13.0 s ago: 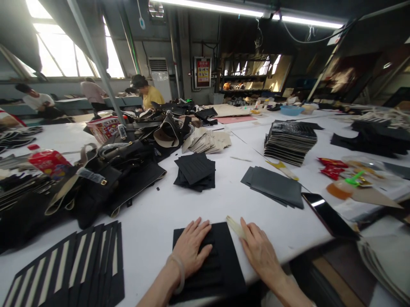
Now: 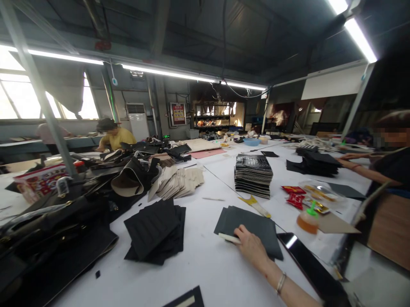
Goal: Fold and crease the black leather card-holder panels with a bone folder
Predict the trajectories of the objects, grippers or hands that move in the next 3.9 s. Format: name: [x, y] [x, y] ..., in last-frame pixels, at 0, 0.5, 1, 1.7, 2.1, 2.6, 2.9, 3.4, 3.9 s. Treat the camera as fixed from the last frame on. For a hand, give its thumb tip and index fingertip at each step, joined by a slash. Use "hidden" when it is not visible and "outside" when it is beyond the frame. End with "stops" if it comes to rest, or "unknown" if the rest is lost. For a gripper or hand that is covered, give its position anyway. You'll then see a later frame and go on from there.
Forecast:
cream bone folder: [229, 239] [232, 231] [249, 177] outside outside outside stops
black lining sheet: [252, 231] [251, 232] [253, 203] outside outside outside outside outside outside
right hand: [239, 242]/[236, 240] [237, 235]/[238, 240] [251, 184]/[253, 182] outside outside outside outside outside outside

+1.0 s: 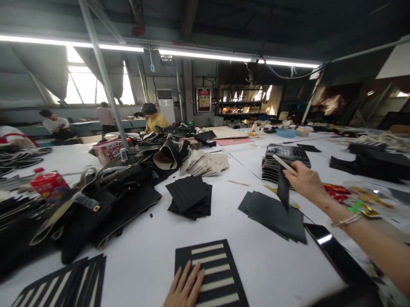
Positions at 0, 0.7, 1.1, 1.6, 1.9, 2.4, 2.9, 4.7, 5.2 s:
cream bone folder: [283, 164] [256, 258] [245, 268] [234, 257] [235, 261] [235, 260] [235, 260] [231, 261] [231, 263]
black lining sheet: [283, 188] [209, 277] [210, 284] [207, 272] [209, 273] [209, 274] [208, 277] [210, 272] [208, 277]
left hand: [200, 302]/[205, 275] [194, 282]/[199, 269] [191, 290]/[193, 271] [187, 275]/[187, 274] [186, 278]/[184, 278] [187, 279]/[184, 280] [191, 276]/[189, 280] [187, 278]/[185, 278] [184, 279]/[179, 281]
right hand: [285, 170]/[287, 169] [245, 266]/[246, 262] [239, 283]/[251, 291] [235, 272]/[246, 280] [234, 275]/[246, 284] [235, 275]/[246, 284] [237, 277]/[246, 286] [241, 275]/[240, 274] [238, 273]/[240, 280]

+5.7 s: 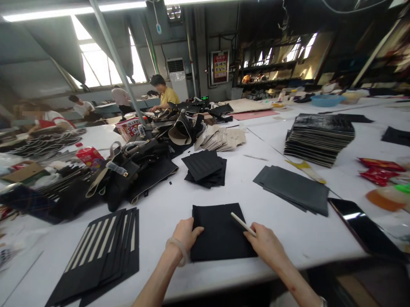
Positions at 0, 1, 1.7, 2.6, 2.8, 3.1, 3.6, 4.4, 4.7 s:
cream bone folder: [243, 223] [230, 286] [224, 268] [222, 247] [219, 239] [219, 244] [218, 235] [222, 229] [243, 228]
black lining sheet: [221, 231] [219, 234] [219, 233] [217, 228] [215, 228] [217, 231] [217, 233] [210, 244] [212, 246]
left hand: [200, 227]/[195, 229] [224, 282]/[227, 261] [218, 264]/[220, 247] [217, 248]/[221, 233] [219, 240]/[222, 226] [221, 243]/[222, 232] [225, 239]/[226, 225] [211, 235]/[224, 225] [217, 246]/[227, 231]
right hand: [248, 231]/[251, 238] [247, 276]/[233, 257] [244, 267]/[229, 246] [233, 246]/[226, 234] [232, 238]/[223, 225] [231, 241]/[224, 232] [230, 233]/[221, 225] [233, 236]/[225, 226] [253, 237]/[249, 227]

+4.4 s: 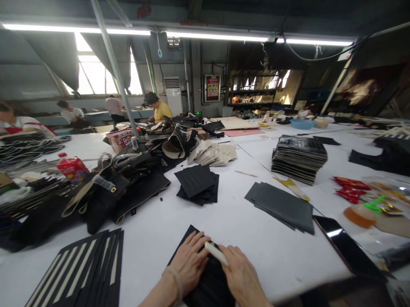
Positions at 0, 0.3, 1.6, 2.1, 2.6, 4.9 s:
cream bone folder: [216, 252] [237, 250] hidden [204, 236] [234, 262] [233, 260]
black lining sheet: [204, 271] [205, 273] [201, 261] [200, 263] [204, 269] [204, 264]
left hand: [205, 259]/[218, 248] [210, 273]/[221, 254] [207, 266]/[206, 244] [207, 266]/[208, 241] [208, 263]/[213, 244] [217, 258]/[215, 235]
right hand: [228, 260]/[219, 249] [247, 260]/[243, 249] unknown

